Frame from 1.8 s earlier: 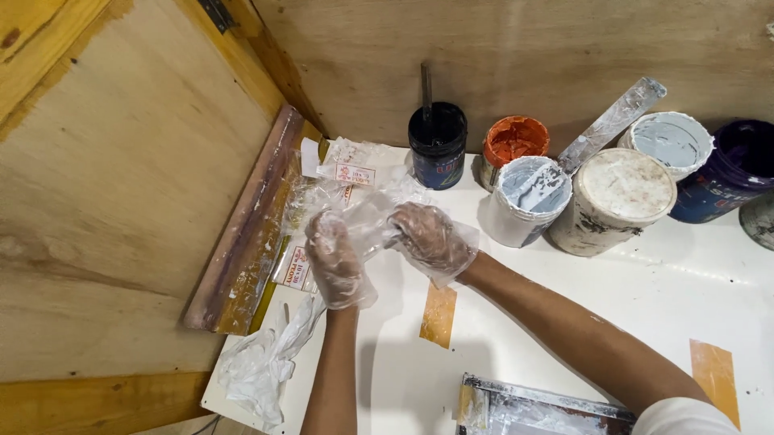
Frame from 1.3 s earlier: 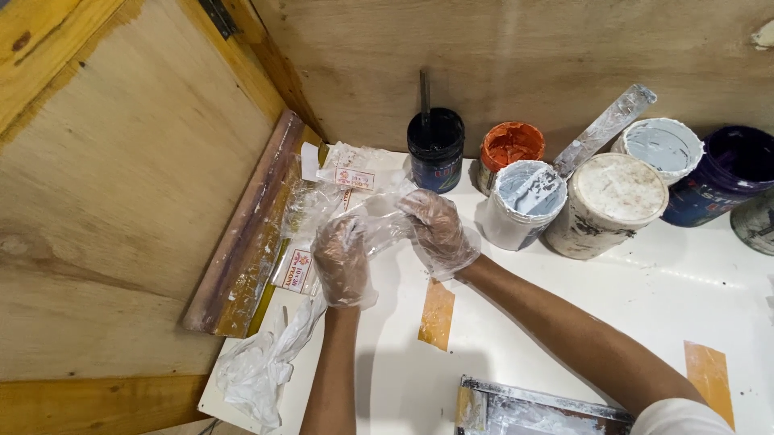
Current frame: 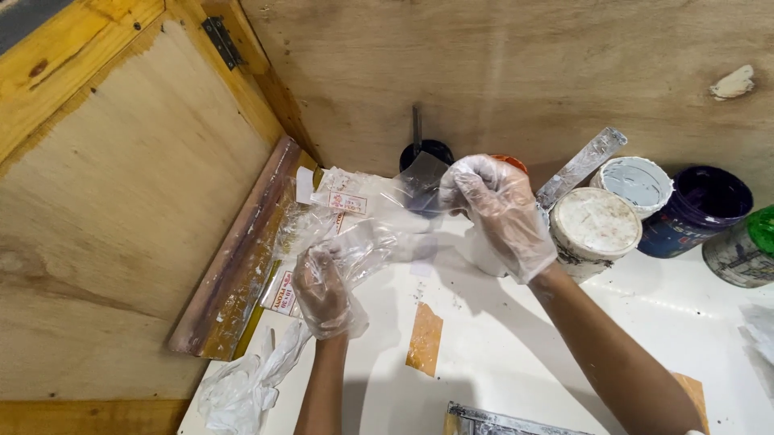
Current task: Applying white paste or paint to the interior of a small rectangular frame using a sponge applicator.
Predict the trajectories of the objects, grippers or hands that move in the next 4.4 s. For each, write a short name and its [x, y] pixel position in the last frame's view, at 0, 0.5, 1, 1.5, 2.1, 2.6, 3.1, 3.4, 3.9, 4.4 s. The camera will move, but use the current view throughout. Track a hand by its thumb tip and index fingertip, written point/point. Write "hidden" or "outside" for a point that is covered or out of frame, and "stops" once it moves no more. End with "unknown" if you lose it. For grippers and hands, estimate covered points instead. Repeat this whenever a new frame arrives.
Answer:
long clear plastic bag: [409, 199] [476, 208] [539, 329] [567, 365] [555, 364] [577, 367] [584, 377] [576, 374] [560, 369] [566, 367]
left hand: [335, 257]/[329, 255] [416, 270]/[403, 240] [457, 303]/[464, 273] [474, 340]/[471, 291] [480, 333]/[472, 312] [475, 301]/[456, 300] [462, 294]/[446, 270] [467, 307]/[458, 285] [469, 326]/[461, 298] [463, 327]/[464, 300]
right hand: [452, 169]/[444, 180] [533, 179]/[522, 183] [648, 279]/[632, 281] [664, 352]/[676, 347] [607, 340]/[608, 330] [641, 360]/[636, 344] [661, 348]/[650, 340] [586, 352]/[589, 321] [607, 376]/[605, 331] [631, 347]/[634, 347]

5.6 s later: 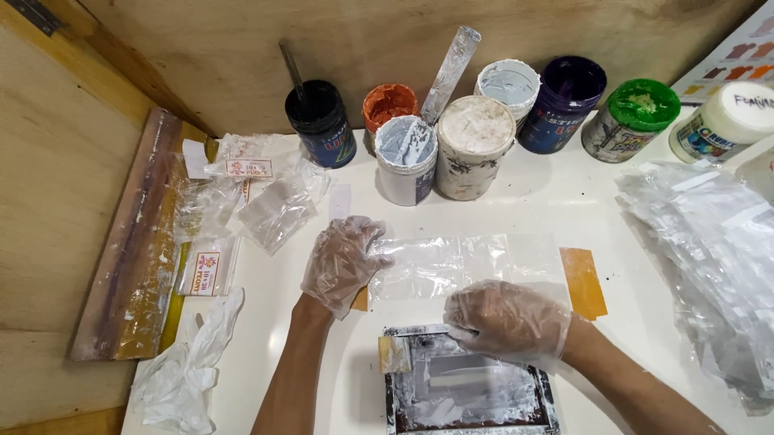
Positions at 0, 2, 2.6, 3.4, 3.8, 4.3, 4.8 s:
small rectangular screen frame: [467, 382] [423, 277] [418, 288] [408, 276] [409, 275] [400, 271] [406, 279]
small yellowish applicator: [394, 353] [424, 201] [392, 240] [391, 274] [435, 195] [418, 200] [403, 249]
left hand: [396, 258]/[384, 226] [370, 235]/[346, 197] [371, 244]/[350, 215] [351, 235]/[330, 201] [351, 241]/[341, 216] [347, 231]/[328, 196] [354, 233]/[337, 202]
right hand: [456, 332]/[469, 329] [456, 206]/[430, 191] [405, 251]/[403, 234] [408, 273]/[385, 277] [447, 179]/[450, 227] [422, 193]/[418, 196] [410, 223]/[405, 221]

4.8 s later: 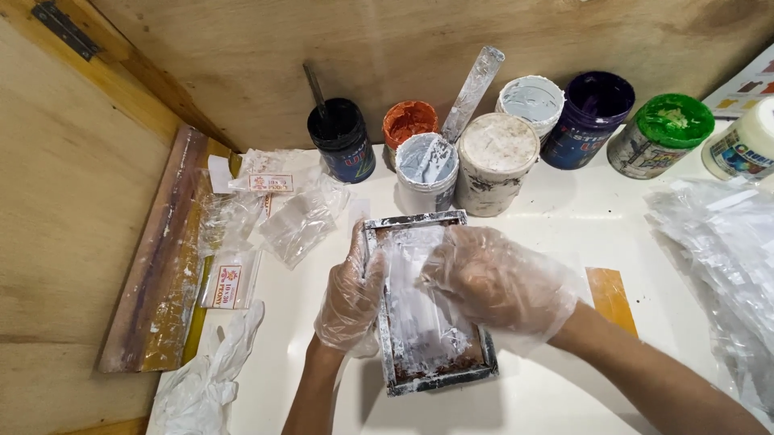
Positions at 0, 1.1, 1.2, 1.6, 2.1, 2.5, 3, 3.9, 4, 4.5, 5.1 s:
small rectangular screen frame: [427, 302] [304, 263] [304, 262] [382, 282] [393, 291] [398, 289] stops
small yellowish applicator: [427, 275] [415, 266] [413, 268] [431, 234] [431, 257] [431, 252] [430, 255] [408, 255] [413, 242] [377, 237] [367, 219]
left hand: [376, 254]/[358, 222] [280, 242]/[273, 236] [282, 242]/[277, 239] [330, 248]/[324, 251] [353, 247]/[345, 251] [360, 249]/[349, 253] [366, 256]/[351, 262] [360, 254]/[343, 252] [365, 254]/[346, 248] [401, 289]/[366, 250] [361, 269]/[349, 223]
right hand: [433, 248]/[429, 246] [432, 248]/[422, 260] [423, 261]/[414, 273] [436, 220]/[422, 224] [423, 243]/[408, 260] [426, 244]/[420, 253] [432, 249]/[427, 260] [416, 250]/[407, 247] [420, 242]/[411, 239] [398, 252]/[390, 241] [457, 84]/[488, 82]

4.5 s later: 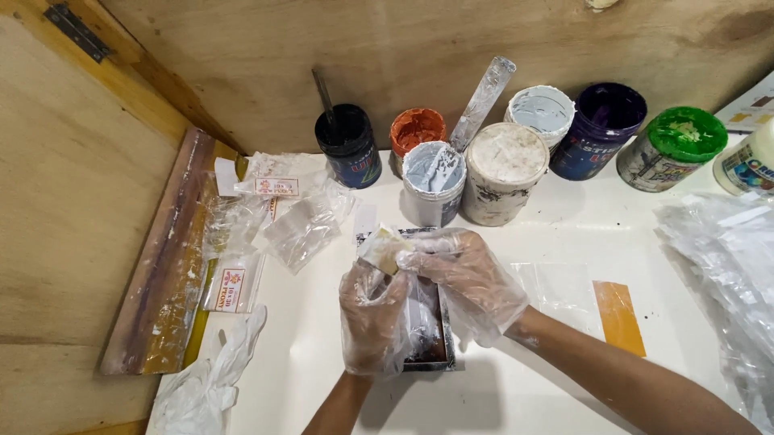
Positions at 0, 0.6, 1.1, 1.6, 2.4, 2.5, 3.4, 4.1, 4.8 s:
small yellowish applicator: [385, 249] [374, 229] [386, 189] [392, 189] [384, 187] [384, 187] [387, 188] stops
long paint-covered metal spatula: [475, 112] [478, 110] [463, 133] [496, 118] [517, 112] [519, 111] [448, 134] [458, 126] [508, 108]
left hand: [408, 302]/[373, 262] [366, 280]/[355, 233] [383, 201]/[385, 190] [380, 200]/[384, 188] [384, 208]/[370, 189] [374, 186]/[373, 178] [377, 192]/[377, 183] [384, 190]/[378, 176] [378, 186]/[386, 173]
right hand: [406, 265]/[397, 252] [468, 95]/[499, 93] [457, 124]/[468, 121] [508, 96]/[537, 95] [554, 64]/[558, 74] [548, 62]/[557, 71] [457, 127]/[458, 116] [448, 109]/[475, 115] [545, 64]/[555, 76]

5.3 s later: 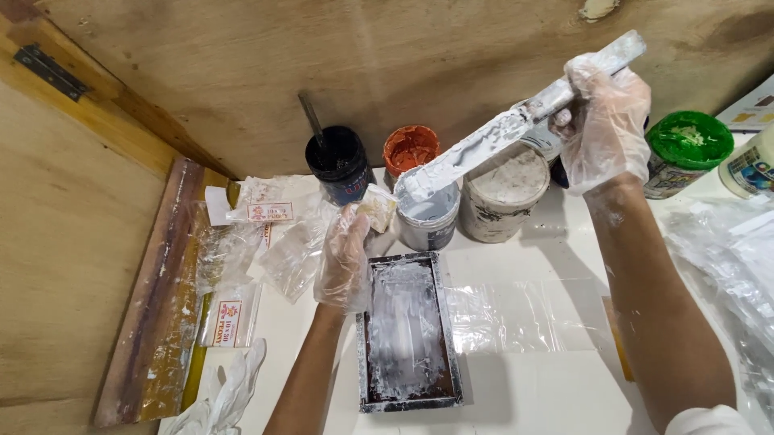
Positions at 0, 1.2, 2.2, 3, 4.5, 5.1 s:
small yellowish applicator: [377, 208] [383, 209] [362, 214] [337, 212] [387, 234] [374, 300]
long paint-covered metal spatula: [526, 115] [541, 145] [550, 133] [461, 155] [470, 140] [470, 140]
left hand: [381, 220]/[365, 212] [373, 215]/[323, 226] [344, 211]/[368, 218] [327, 211]/[330, 198] [345, 261]/[346, 260] [318, 273]/[341, 273]
right hand: [573, 64]/[589, 72] [618, 141]/[619, 136] [629, 87]/[646, 82] [445, 151]/[470, 151] [393, 236]/[395, 240] [375, 298]/[367, 307]

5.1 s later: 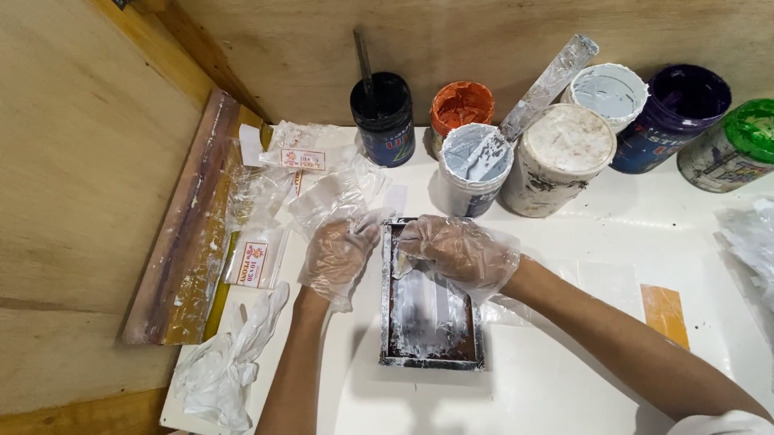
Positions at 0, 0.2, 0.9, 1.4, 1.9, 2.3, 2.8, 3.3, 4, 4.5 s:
small rectangular screen frame: [431, 294] [430, 293] [431, 293] [430, 294] [433, 292] [432, 294] [430, 292] [430, 292] [389, 273] [399, 267]
small yellowish applicator: [405, 257] [402, 251] [403, 245] [433, 217] [502, 244] [501, 247] [446, 241] [435, 231] [488, 225] [495, 222]
left hand: [348, 225]/[370, 228] [355, 229]/[379, 232] [384, 239]/[369, 244] [372, 237]/[364, 239] [395, 279]/[384, 276] [382, 267]/[375, 262] [385, 260]/[366, 260] [408, 241]/[380, 237] [352, 288]/[346, 284] [369, 275]/[369, 265]
right hand: [407, 255]/[396, 264] [397, 252]/[407, 255] [408, 251]/[406, 248] [440, 214]/[427, 205] [503, 234]/[495, 233] [511, 227]/[500, 249] [456, 243]/[452, 234] [437, 232]/[435, 222] [489, 215]/[490, 218] [502, 213]/[500, 218]

